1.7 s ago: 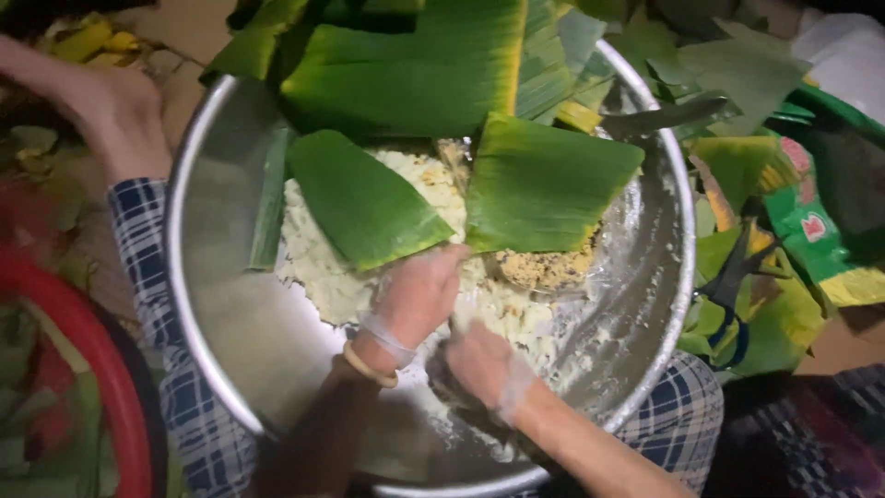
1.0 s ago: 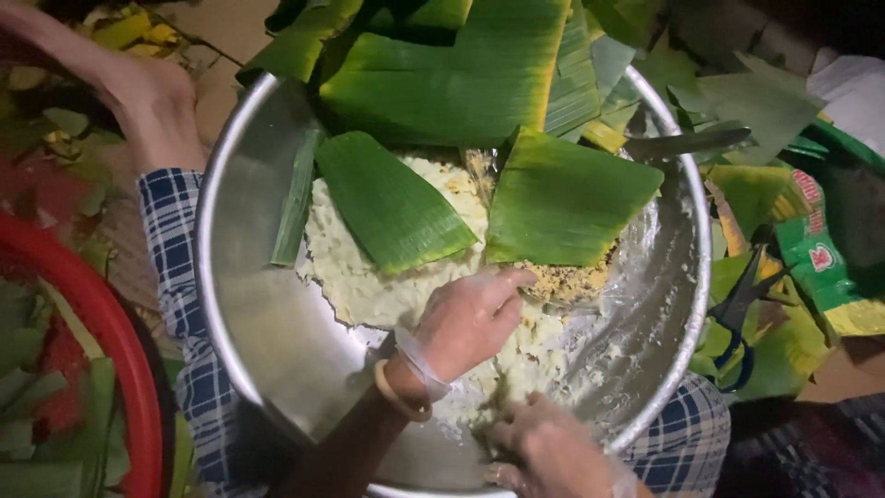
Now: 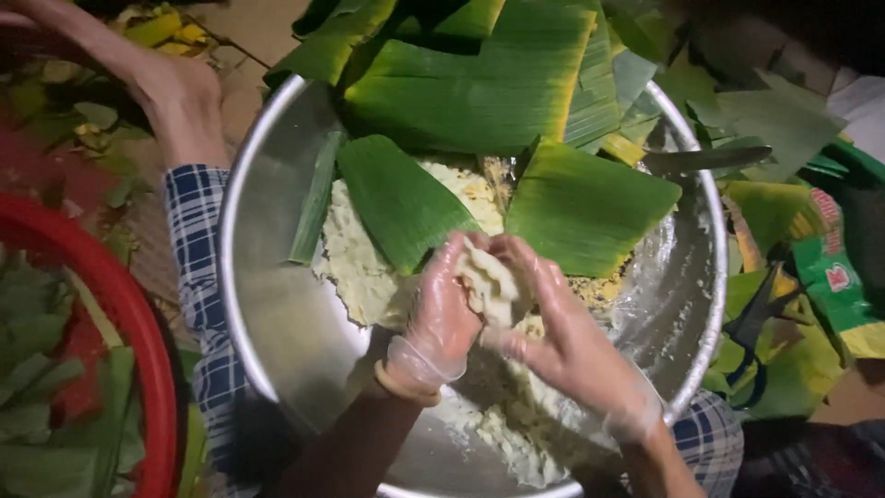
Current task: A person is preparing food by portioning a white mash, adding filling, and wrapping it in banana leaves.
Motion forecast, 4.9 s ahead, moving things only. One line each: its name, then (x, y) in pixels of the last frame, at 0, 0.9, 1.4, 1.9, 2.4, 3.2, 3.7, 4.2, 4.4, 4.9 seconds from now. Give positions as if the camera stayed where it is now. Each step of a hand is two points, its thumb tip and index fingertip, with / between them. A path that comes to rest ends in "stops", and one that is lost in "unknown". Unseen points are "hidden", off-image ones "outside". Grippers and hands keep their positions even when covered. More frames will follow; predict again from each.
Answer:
square yellow-edged banana leaf: (586, 208) (586, 208) (586, 208) (586, 208) (660, 85) (587, 87) stops
first lump of white mash: (489, 284) (471, 278) (489, 284) (512, 292) (524, 290) (517, 312) (522, 299) (505, 285) (526, 285) (515, 284)
left hand: (462, 232)/(496, 232) (489, 263)/(476, 265) (487, 263)/(504, 228) (520, 275)/(534, 241) (472, 255)/(518, 271) (512, 275)/(550, 266) (520, 272)/(529, 276) (511, 269)/(501, 257) (506, 266)/(509, 259) (500, 256)/(521, 248)
right hand: (497, 321)/(501, 257) (578, 318)/(572, 303) (492, 320)/(486, 297) (549, 255)/(543, 225) (693, 124)/(729, 122) (507, 314)/(499, 318) (556, 285)/(550, 270) (560, 274)/(558, 263) (572, 275)/(571, 260) (521, 296)/(513, 292)

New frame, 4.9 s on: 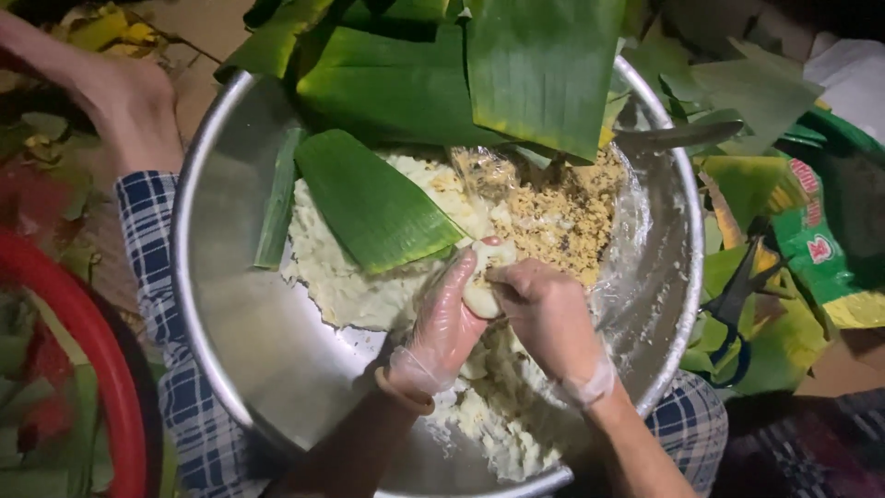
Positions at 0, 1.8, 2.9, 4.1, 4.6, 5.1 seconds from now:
tapered banana leaf piece: (372, 202) (372, 202) (405, 194) (399, 194) (414, 201) (421, 196)
first lump of white mash: (487, 277) (520, 325) (495, 328) (400, 236) (412, 240) (423, 230)
left hand: (468, 249)/(491, 240) (473, 286)/(469, 221) (371, 191)/(357, 190) (384, 271)/(366, 203) (384, 198)/(379, 220) (404, 206)/(383, 214)
right hand: (494, 289)/(485, 285) (518, 331)/(502, 285) (500, 319)/(482, 288) (415, 265)/(417, 196) (440, 250)/(455, 180) (436, 252)/(450, 247)

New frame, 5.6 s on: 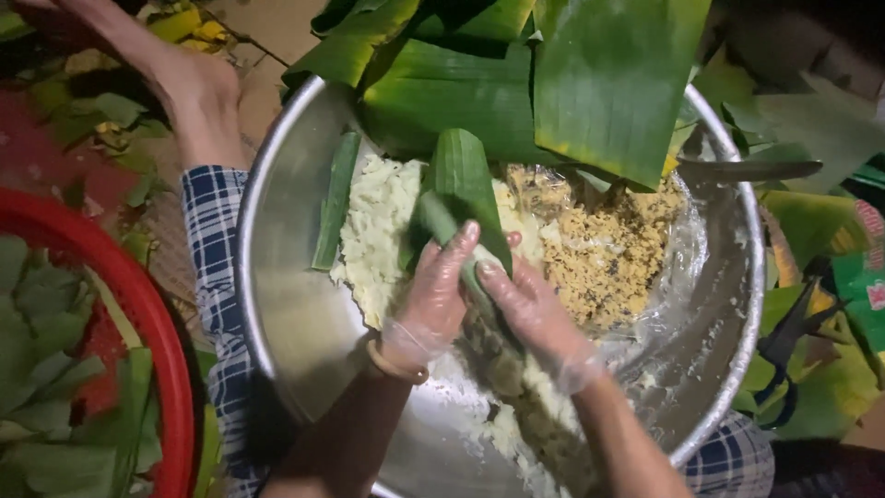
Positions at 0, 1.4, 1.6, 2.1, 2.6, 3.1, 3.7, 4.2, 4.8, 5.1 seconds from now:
tapered banana leaf piece: (467, 256) outside hidden hidden hidden hidden hidden hidden hidden hidden
second tapered banana leaf piece: (458, 173) (458, 173) (458, 173) (392, 248) (353, 208) stops
second lump of white mash: hidden hidden hidden hidden hidden hidden (468, 324) (495, 312) (486, 298) (496, 287)
left hand: (462, 234)/(482, 237) outside outside (371, 235)/(334, 232) (421, 269)/(420, 263) (400, 255)/(397, 250) (466, 271)/(500, 253) (485, 266)/(489, 258) (498, 280)/(500, 260) (509, 287)/(494, 254)
right hand: (464, 264)/(463, 241) (435, 302)/(445, 258) (479, 231)/(509, 174) (480, 263)/(477, 232) (481, 454)/(482, 446) (526, 494)/(522, 479) (461, 346)/(455, 303) (506, 326)/(504, 295) (553, 281)/(561, 260) (556, 290)/(557, 264)

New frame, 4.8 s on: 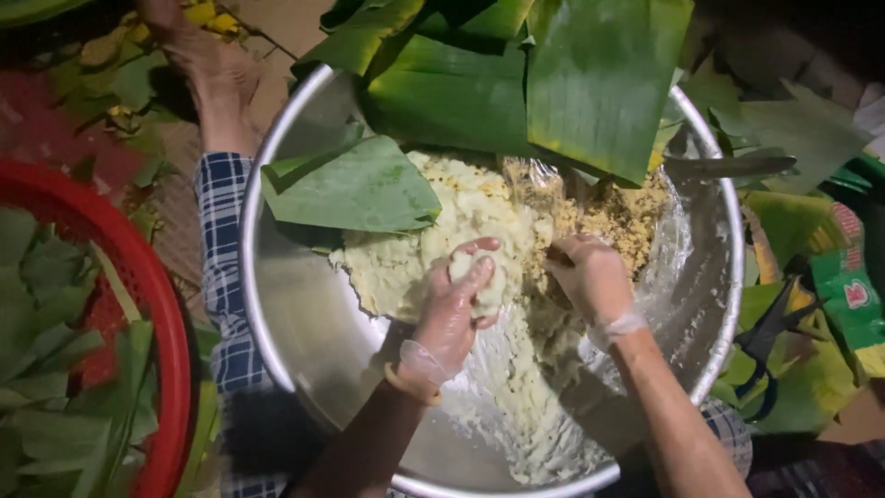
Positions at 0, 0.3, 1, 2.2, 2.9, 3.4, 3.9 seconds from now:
second tapered banana leaf piece: (354, 190) (354, 190) (354, 190) (371, 186) (441, 273) (439, 253) (424, 259)
second lump of white mash: (478, 278) (488, 269) (462, 259) (527, 296) (458, 272) hidden hidden
left hand: (490, 260)/(493, 243) (500, 266)/(488, 239) (445, 229)/(465, 215) (354, 235)/(364, 189) (420, 257)/(435, 244) (415, 257)/(447, 256) (425, 246)/(424, 242)
right hand: (545, 272)/(553, 252) (548, 281)/(549, 257) (473, 280)/(456, 250) (516, 289)/(510, 266) (455, 265)/(455, 225) (456, 331)/(432, 276) (442, 316)/(458, 294)

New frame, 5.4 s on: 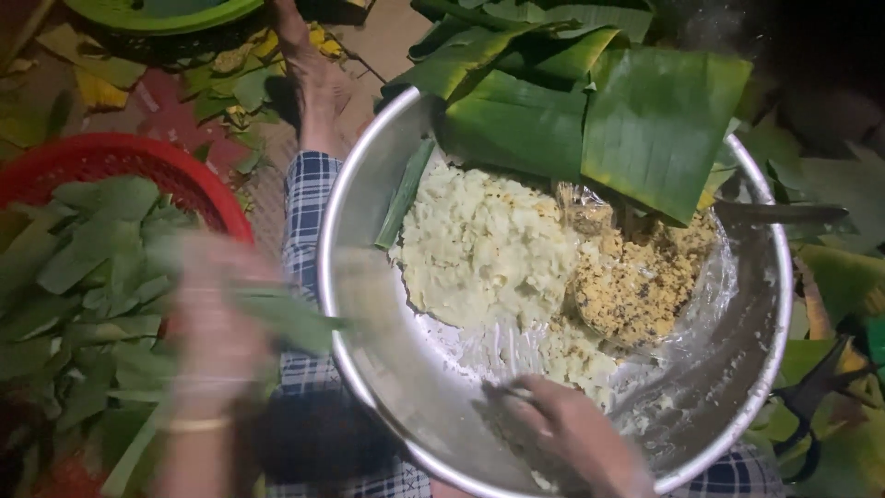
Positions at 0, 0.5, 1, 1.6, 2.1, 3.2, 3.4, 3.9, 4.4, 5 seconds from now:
second tapered banana leaf piece: (277, 315) (128, 258) (128, 258) (128, 258) (128, 258) (128, 258) (128, 258) (128, 258) (128, 258) hidden
square yellow-edged banana leaf: (660, 130) (660, 130) (660, 130) (660, 130) (660, 130) (571, 399) (542, 413) (508, 208) (510, 217) (510, 217)
narrow banana leaf strip: (404, 195) (404, 195) (439, 236) (461, 298) (461, 298) (461, 298) (461, 298) (461, 298) (529, 319) hidden
left hand: (232, 258)/(231, 264) (399, 218)/(388, 178) (427, 272)/(414, 240) (565, 221)/(564, 196) (566, 175)/(571, 156) (543, 315)/(579, 295) (510, 364)/(564, 365) (450, 219)/(425, 183) (445, 235)/(427, 175) (442, 219)/(429, 175)
right hand: (514, 408)/(499, 393) (564, 419)/(549, 399) (545, 421)/(531, 398) (580, 424)/(579, 415) (575, 406)/(571, 380) (586, 395)/(552, 386) (579, 416)/(567, 423) (570, 265)/(570, 265) (575, 363)/(560, 343) (495, 343)/(497, 333)

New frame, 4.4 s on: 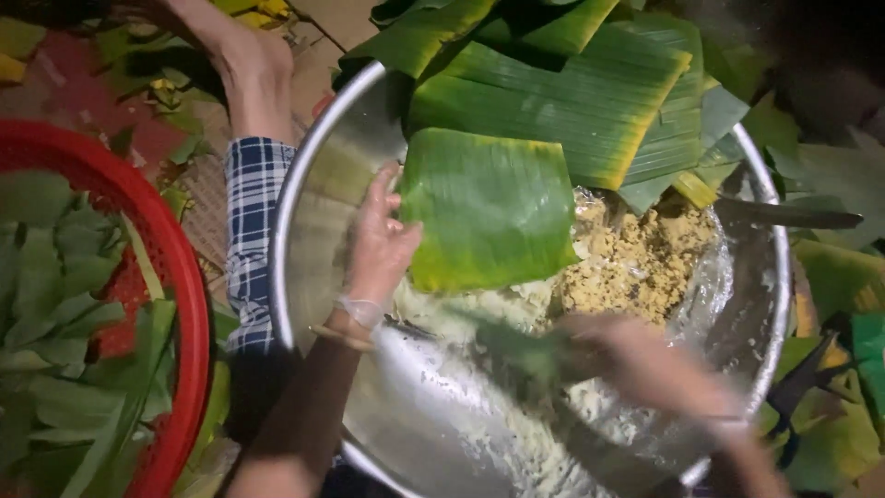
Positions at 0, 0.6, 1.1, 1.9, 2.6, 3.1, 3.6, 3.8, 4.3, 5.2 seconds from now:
third lump of white mash: hidden hidden hidden (525, 488) (526, 292) (516, 290) (497, 265) (527, 267) (518, 270) (542, 270)
left hand: (416, 235)/(393, 166) (411, 219)/(395, 166) (411, 213)/(407, 173) (576, 276)/(599, 265) (539, 262)/(554, 252) (517, 241)/(532, 243) (504, 229)/(509, 224) (496, 222)/(531, 223) (527, 254)/(521, 215) (532, 247)/(537, 222)
right hand: (558, 373)/(542, 349) (473, 346)/(475, 335) (547, 380)/(541, 367) outside/(486, 466) (517, 307)/(523, 300) (531, 309)/(531, 293) (611, 331)/(605, 315) (588, 326)/(593, 297) (588, 270)/(595, 259) (627, 269)/(638, 253)

